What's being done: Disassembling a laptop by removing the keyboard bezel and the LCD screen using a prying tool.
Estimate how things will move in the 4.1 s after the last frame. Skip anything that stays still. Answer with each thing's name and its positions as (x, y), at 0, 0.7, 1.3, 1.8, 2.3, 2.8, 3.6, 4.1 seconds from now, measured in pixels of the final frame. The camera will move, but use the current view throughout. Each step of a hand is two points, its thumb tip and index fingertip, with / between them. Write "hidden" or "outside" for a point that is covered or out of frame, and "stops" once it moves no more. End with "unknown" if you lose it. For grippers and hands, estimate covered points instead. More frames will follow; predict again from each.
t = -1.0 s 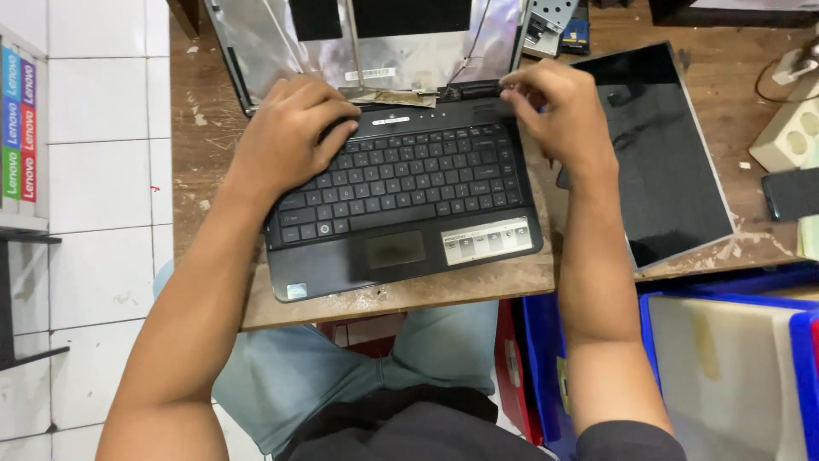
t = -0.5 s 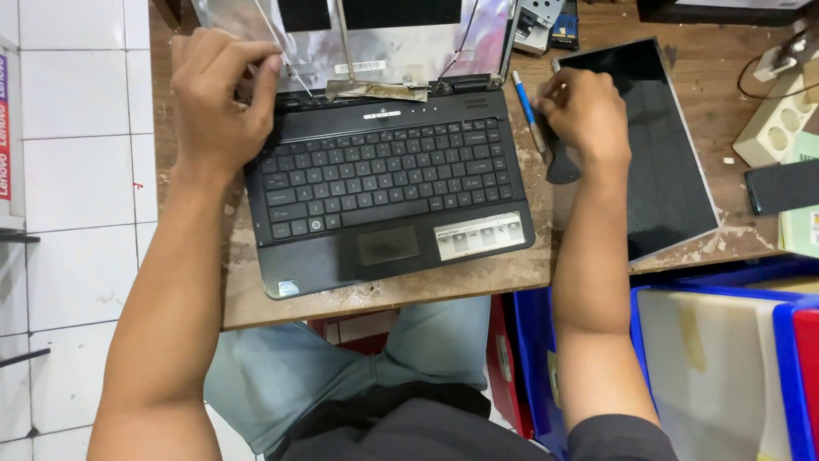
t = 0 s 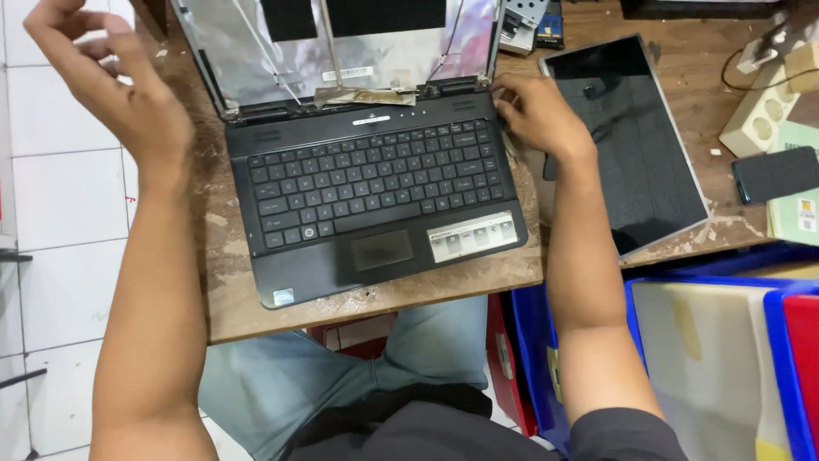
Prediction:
black laptop with screen removed: (372, 138) (366, 136) (375, 133) (391, 134) (377, 141) (369, 138) (371, 143) (371, 146)
orange and black screwdriver: hidden hidden hidden (159, 97) (172, 108) (149, 99) (97, 78) (293, 79)
left hand: (110, 23)/(102, 11) (139, 45)/(217, 28) (162, 46)/(209, 36) (182, 108)/(232, 116) (206, 144)/(188, 119) (198, 86)/(213, 96) (63, 66)/(86, 63) (228, 64)/(242, 69)
right hand: (501, 103)/(489, 94) (518, 67)/(508, 44) (513, 25)/(505, 49) (525, 31)/(525, 59) (502, 42)/(502, 69) (502, 34)/(493, 60) (498, 35)/(487, 59) (500, 47)/(504, 28)

